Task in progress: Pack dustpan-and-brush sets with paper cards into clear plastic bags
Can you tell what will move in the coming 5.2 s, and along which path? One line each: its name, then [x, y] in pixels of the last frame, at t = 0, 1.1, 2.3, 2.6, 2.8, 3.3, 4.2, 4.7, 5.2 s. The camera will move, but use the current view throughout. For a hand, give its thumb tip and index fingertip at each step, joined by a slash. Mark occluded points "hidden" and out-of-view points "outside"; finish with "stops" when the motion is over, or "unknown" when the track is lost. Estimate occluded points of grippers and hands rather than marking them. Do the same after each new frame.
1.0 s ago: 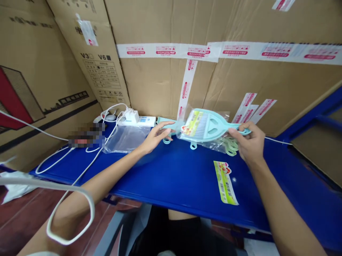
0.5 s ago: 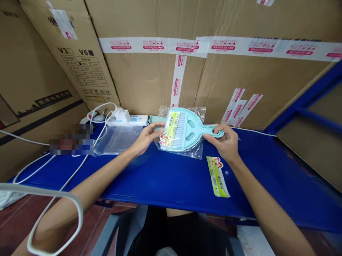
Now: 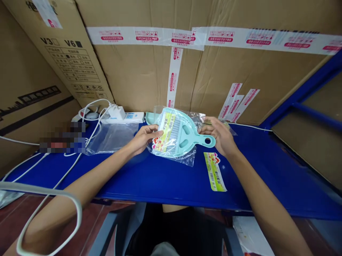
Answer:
light blue dustpan: [181, 137] [174, 137] [172, 165] stops
light blue hand brush: [182, 135] [177, 136] [171, 165] stops
clear plastic bag: [181, 137] hidden [167, 146] [118, 138] [117, 139] [118, 137] [113, 140] [107, 139] [108, 137]
yellow-green paper card: [164, 132] [162, 134] [160, 159] [160, 159] [160, 159] [160, 159] [155, 159] [200, 136] [218, 174]
left hand: [165, 137]/[161, 136] [161, 137]/[157, 135] [157, 135]/[158, 124] [103, 131]/[103, 122] [103, 124]/[97, 118] [126, 133]/[108, 123] [137, 123]/[131, 116] [137, 137]/[138, 125] [155, 132]/[157, 123]

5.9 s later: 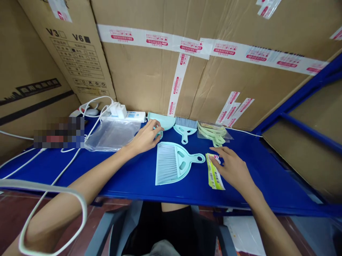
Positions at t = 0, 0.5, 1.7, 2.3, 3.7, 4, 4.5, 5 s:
light blue dustpan: [174, 164] [174, 164] [157, 119] [162, 120] [165, 120] stops
light blue hand brush: [177, 161] [176, 161] [165, 102] [186, 126] stops
left hand: [160, 134]/[164, 131] [161, 133]/[163, 133] [153, 122]/[154, 122] [160, 141]/[160, 132] [159, 139]/[158, 137] [159, 138]/[158, 136] [161, 139]/[158, 136] [160, 137]/[157, 133]
right hand: [212, 156]/[210, 149] [192, 171]/[183, 166] [163, 114]/[166, 115] [176, 139]/[180, 129] [182, 142]/[180, 139] [182, 141]/[181, 140] [182, 142]/[179, 138] [183, 143]/[180, 135]

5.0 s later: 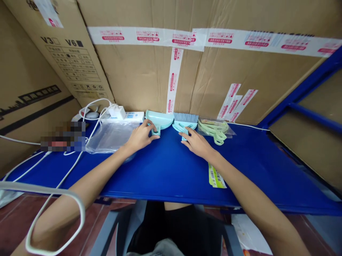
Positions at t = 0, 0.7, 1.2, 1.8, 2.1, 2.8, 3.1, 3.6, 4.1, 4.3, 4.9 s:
green dustpan-and-brush sets: [214, 129] [213, 129] [223, 122] [187, 133] [186, 127] [186, 129] [184, 131] [184, 132] [179, 131] stops
bunch of yellow-green paper cards: hidden hidden hidden [178, 131] [179, 126] [179, 127] [180, 129] [177, 130] [171, 130] stops
bunch of clear plastic bags: [221, 129] [214, 129] [221, 123] [184, 136] [183, 131] [182, 130] [181, 132] [182, 132] [177, 131] stops
left hand: [158, 135]/[156, 132] [158, 137]/[157, 127] [161, 128]/[151, 113] [161, 125]/[163, 121] [164, 129]/[163, 123] [161, 128]/[154, 114] [161, 128]/[162, 122] [168, 136]/[166, 138] unknown
right hand: [183, 140]/[179, 133] [209, 135]/[217, 128] [235, 126]/[232, 129] [203, 136]/[198, 128] [204, 132]/[201, 122] [204, 133]/[203, 123] [203, 134]/[204, 123] [203, 134]/[204, 124] [198, 134]/[197, 125] stops

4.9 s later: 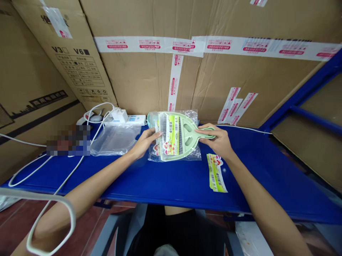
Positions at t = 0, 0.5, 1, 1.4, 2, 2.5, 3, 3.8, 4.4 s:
green dustpan-and-brush sets: [180, 136] [179, 137] [178, 140] [186, 131] [225, 132] [218, 133] stops
bunch of yellow-green paper cards: [170, 136] [170, 139] [167, 143] [162, 135] [161, 131] [172, 156] [175, 152] [173, 154] [223, 171]
bunch of clear plastic bags: [176, 137] [174, 137] [174, 139] [182, 131] [223, 136] [216, 136] stops
left hand: [164, 133]/[166, 131] [162, 131]/[164, 132] [170, 140]/[167, 132] [165, 135]/[161, 135] [166, 136]/[165, 128] [172, 153]/[174, 150] [168, 155]/[177, 142] [169, 149]/[175, 147] [166, 140]/[169, 137]
right hand: [197, 138]/[196, 129] [196, 139]/[196, 130] [195, 139]/[193, 132] [203, 134]/[204, 125] [238, 136]/[238, 131] [220, 129]/[215, 123] [190, 149]/[183, 145] [180, 159]/[177, 154] [212, 164]/[219, 162]

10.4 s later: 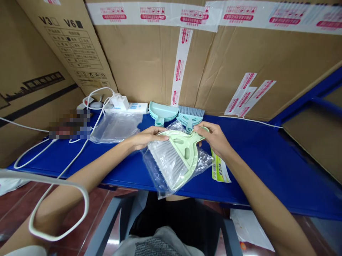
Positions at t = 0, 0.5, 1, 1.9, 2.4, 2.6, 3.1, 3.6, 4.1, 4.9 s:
green dustpan-and-brush sets: [178, 155] [179, 139] [185, 134] [190, 141] [175, 158] [175, 160] stops
bunch of clear plastic bags: [176, 161] [175, 144] [179, 145] [224, 101] [238, 103] [227, 106] [209, 112] [171, 116] [148, 120] [122, 126]
left hand: [170, 138]/[173, 135] [168, 128]/[168, 123] [170, 134]/[172, 119] [176, 147]/[180, 124] [165, 149]/[175, 138] [166, 149]/[174, 139] [167, 139]/[176, 122] [155, 116]/[158, 112] unknown
right hand: [194, 127]/[195, 131] [195, 133]/[199, 133] [205, 124]/[203, 127] [262, 106]/[257, 106] [281, 101]/[263, 102] unknown

